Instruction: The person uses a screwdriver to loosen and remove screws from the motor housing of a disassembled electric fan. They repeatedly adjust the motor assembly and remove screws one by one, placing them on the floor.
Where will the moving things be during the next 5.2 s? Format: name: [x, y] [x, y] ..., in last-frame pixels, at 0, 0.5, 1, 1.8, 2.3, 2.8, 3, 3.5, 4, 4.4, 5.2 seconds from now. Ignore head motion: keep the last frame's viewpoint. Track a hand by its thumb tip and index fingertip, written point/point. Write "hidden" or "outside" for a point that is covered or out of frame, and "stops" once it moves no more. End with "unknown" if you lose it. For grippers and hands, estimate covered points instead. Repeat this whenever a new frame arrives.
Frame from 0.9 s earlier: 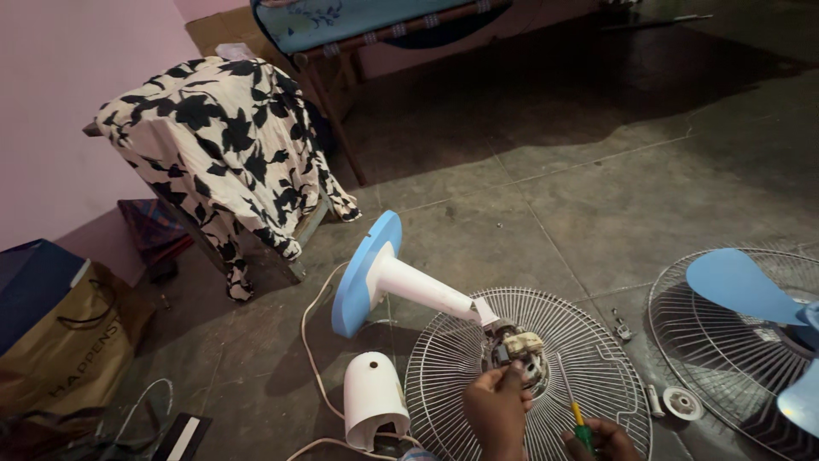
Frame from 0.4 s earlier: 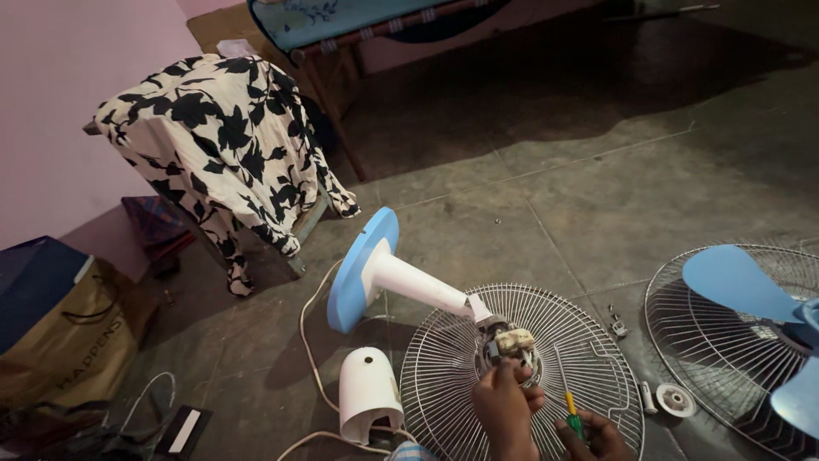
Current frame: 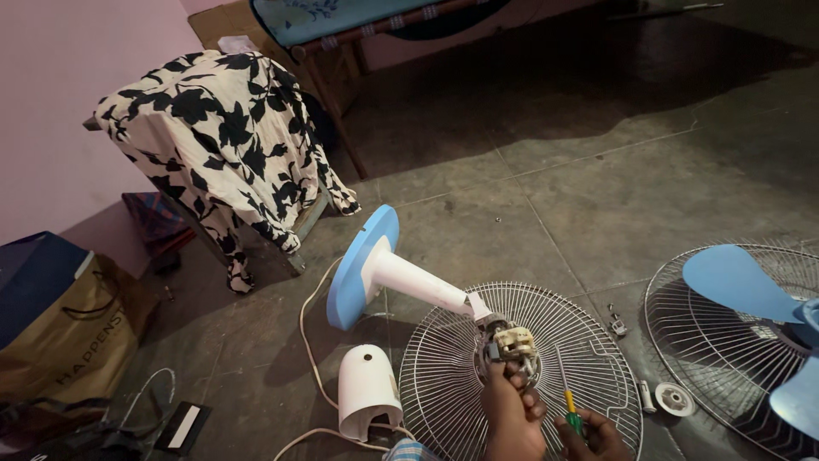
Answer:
green and yellow screwdriver: [571, 406] [594, 388] [570, 350] [561, 365] [565, 358] [553, 364] [551, 367] [558, 367] [575, 357] [577, 354] [552, 378]
cream plastic gearbox cover with knob: [516, 364] [529, 375] [538, 373] [528, 378] [532, 374] [524, 380] [517, 381] [512, 381] [520, 367] [529, 366] [515, 392]
left hand: [497, 364]/[512, 373] [496, 381]/[514, 403] [511, 389]/[526, 395] [508, 398]/[517, 386] [480, 381]/[487, 390] [503, 383]/[488, 372] [491, 381]/[486, 373] [485, 375]/[483, 370] [496, 375]/[491, 365] [510, 370]/[499, 369] [497, 378]/[493, 389]
right hand: [560, 424]/[577, 419] [564, 391]/[570, 404] [541, 386]/[554, 371] [532, 398]/[544, 375] [533, 390]/[551, 377] [526, 399]/[537, 371] [522, 399]/[534, 368] [525, 392]/[541, 373] [541, 377]/[560, 367] [548, 376]/[561, 365] [525, 413]/[540, 395]

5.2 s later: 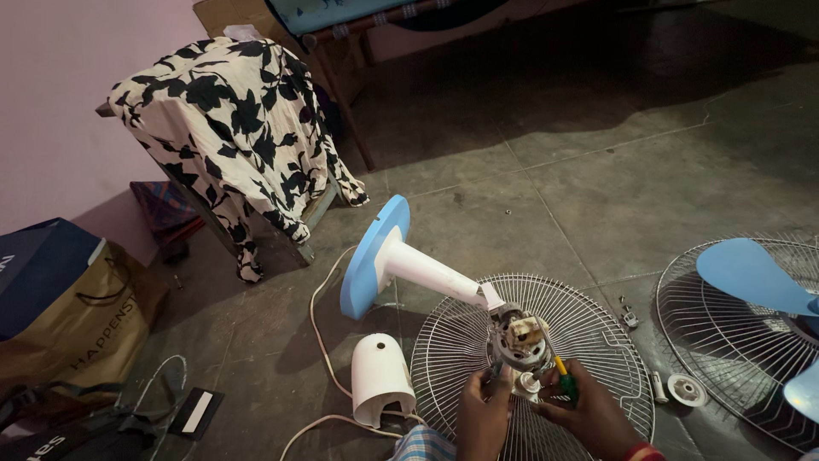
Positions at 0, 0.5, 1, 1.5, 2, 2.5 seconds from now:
green and yellow screwdriver: [562, 369] [571, 365] [592, 341] [566, 347] [573, 349] [573, 349]
left hand: [507, 368]/[502, 379] [469, 357]/[502, 379] [450, 361]/[478, 376] [449, 365]/[477, 375] [428, 371]/[466, 364] [392, 378]/[443, 336]
right hand: [535, 403]/[550, 386] [548, 382]/[554, 373] [593, 364]/[596, 336] [572, 371]/[583, 345] [601, 344]/[597, 331] [675, 304]/[608, 304]

